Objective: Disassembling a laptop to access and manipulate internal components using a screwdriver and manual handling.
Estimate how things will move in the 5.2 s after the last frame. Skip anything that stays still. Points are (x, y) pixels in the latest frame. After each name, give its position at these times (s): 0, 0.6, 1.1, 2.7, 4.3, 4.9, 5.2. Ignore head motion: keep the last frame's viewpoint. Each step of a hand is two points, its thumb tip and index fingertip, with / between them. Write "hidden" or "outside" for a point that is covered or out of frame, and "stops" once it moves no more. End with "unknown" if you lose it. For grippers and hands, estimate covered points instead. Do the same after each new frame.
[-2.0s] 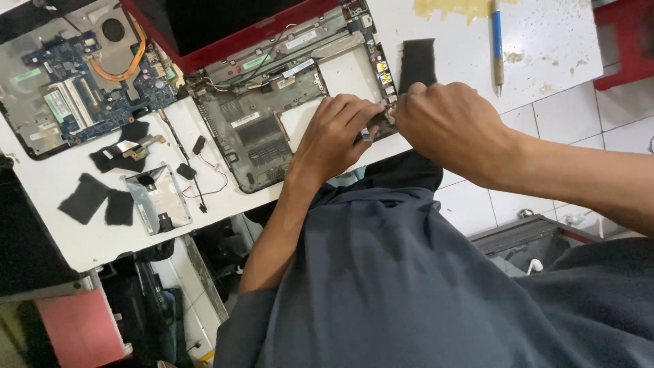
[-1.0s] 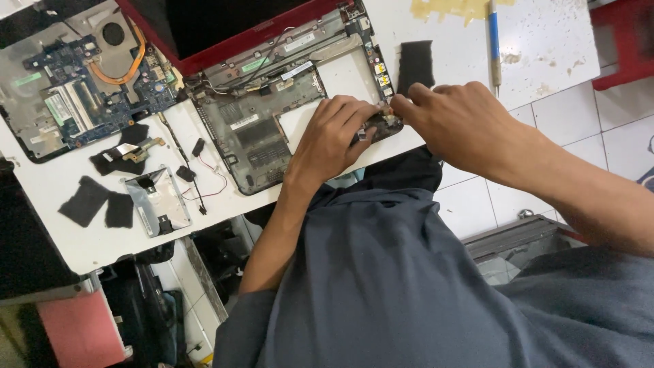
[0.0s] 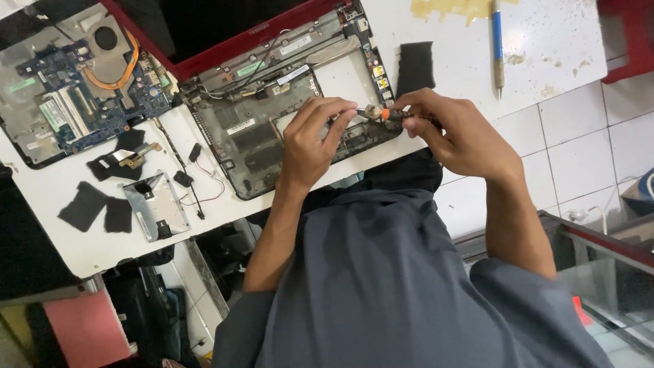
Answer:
orange and black screwdriver: (396, 114) (429, 112) (426, 116) (401, 131) outside (410, 119) (395, 126)
left hand: (352, 113)/(354, 106) (363, 120)/(366, 112) (365, 121)/(367, 113) (366, 141)/(365, 146) (367, 134)/(361, 117) (367, 125)/(369, 120) (369, 124)/(371, 113)
right hand: (410, 119)/(397, 109) (434, 115)/(430, 109) (430, 118)/(426, 114) (361, 155)/(368, 154) outside/(454, 11) (380, 128)/(399, 109) (378, 127)/(385, 115)

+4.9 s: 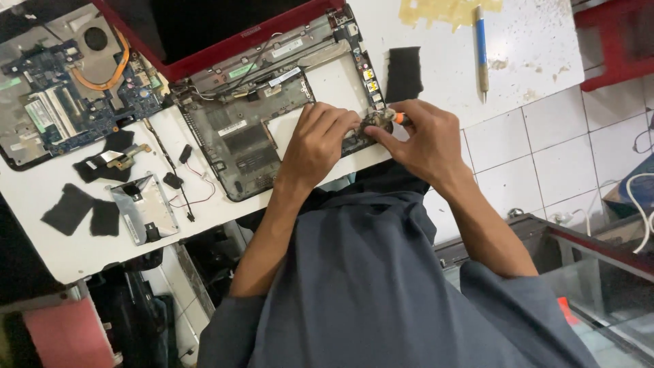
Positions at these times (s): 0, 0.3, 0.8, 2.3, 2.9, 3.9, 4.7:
orange and black screwdriver: (401, 119) (386, 126) (383, 122) (377, 118) (378, 118) (376, 134) (393, 135)
left hand: (359, 123)/(361, 119) (361, 123)/(363, 112) (363, 123)/(363, 97) (363, 131)/(357, 132) (362, 133)/(354, 133) (349, 131)/(363, 126) (362, 122)/(360, 122)
right hand: (372, 127)/(389, 109) (370, 126)/(376, 114) (375, 125)/(381, 117) (376, 127)/(379, 122) (381, 124)/(374, 115) (391, 134)/(383, 128) (384, 130)/(384, 117)

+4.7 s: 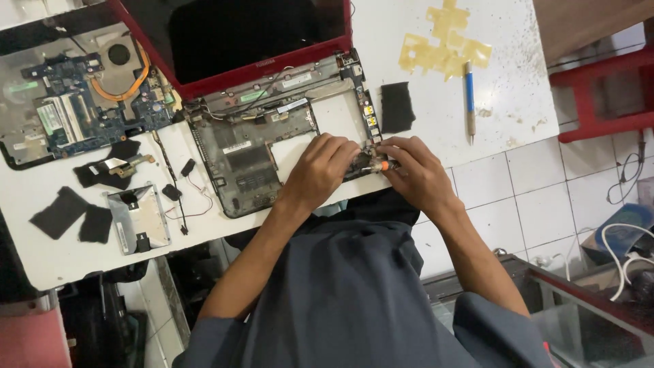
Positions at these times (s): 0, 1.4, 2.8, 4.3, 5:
orange and black screwdriver: (387, 166) (383, 153) (377, 172) (411, 150) (386, 141)
left hand: (360, 151)/(357, 151) (365, 152)/(370, 144) (348, 147)/(376, 141) (373, 147)/(363, 161) (361, 148)/(351, 160)
right hand: (379, 160)/(379, 148) (373, 156)/(382, 150) (380, 153)/(381, 152) (387, 153)/(394, 147) (383, 151)/(381, 143)

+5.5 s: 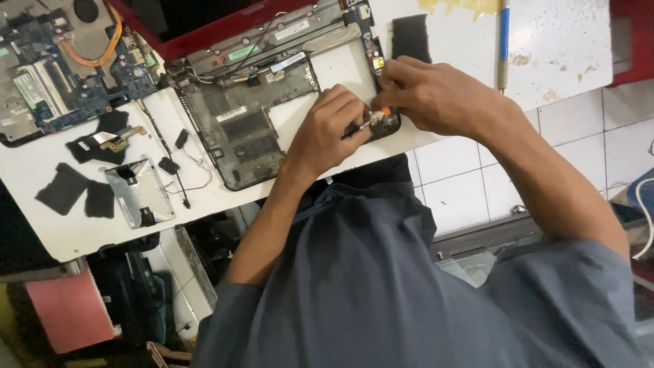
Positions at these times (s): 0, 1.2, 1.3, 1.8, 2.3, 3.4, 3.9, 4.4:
orange and black screwdriver: (385, 111) (386, 130) (385, 129) (399, 104) (434, 104) (428, 118) stops
small circuit board with ribbon cable: (356, 126) (356, 125) (356, 125) (360, 125) (366, 134) hidden hidden hidden
left hand: (363, 121)/(351, 127) (364, 122)/(362, 123) (364, 122)/(361, 124) (371, 119)/(373, 115) (370, 139)/(390, 115) (381, 113)/(383, 114) (379, 112)/(382, 112) (380, 125)/(384, 111)
right hand: (406, 97)/(378, 103) (398, 110)/(381, 112) (399, 109)/(382, 114) (405, 96)/(390, 97) (395, 117)/(407, 107) (381, 126)/(426, 116) (379, 128)/(433, 123) (377, 129)/(429, 125)

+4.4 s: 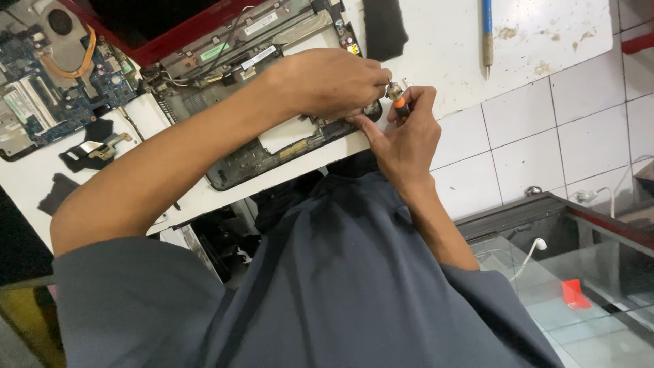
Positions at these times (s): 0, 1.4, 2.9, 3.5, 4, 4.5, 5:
left hand: (356, 111)/(359, 96) (367, 104)/(352, 98) (358, 104)/(352, 101) (365, 94)/(362, 95) (369, 104)/(363, 99) (373, 98)/(366, 96) (368, 94)/(366, 96)
right hand: (350, 115)/(403, 106) (350, 115)/(389, 106) (372, 99)/(383, 102) (374, 101)/(391, 114) (380, 104)/(399, 119) (377, 102)/(399, 118) (374, 102)/(406, 120)

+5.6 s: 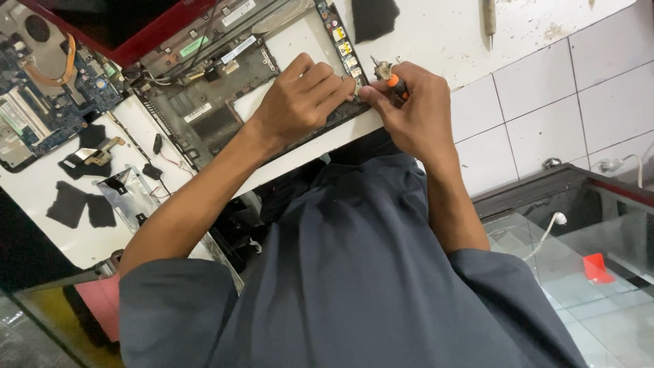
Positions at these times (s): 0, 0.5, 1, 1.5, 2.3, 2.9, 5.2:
orange and black screwdriver: (393, 81) (395, 82) (396, 85) (397, 87) (396, 87) (396, 89) (396, 123)
left hand: (357, 84)/(347, 82) (352, 85)/(352, 84) (351, 84)/(344, 87) (352, 91)/(336, 93) (349, 88)/(348, 87) (355, 94)/(349, 88) (375, 67)/(355, 64)
right hand: (362, 87)/(397, 105) (369, 88)/(391, 105) (368, 89)/(395, 109) (370, 89)/(391, 108) (371, 90)/(399, 110) (371, 92)/(399, 112) (386, 116)/(379, 108)

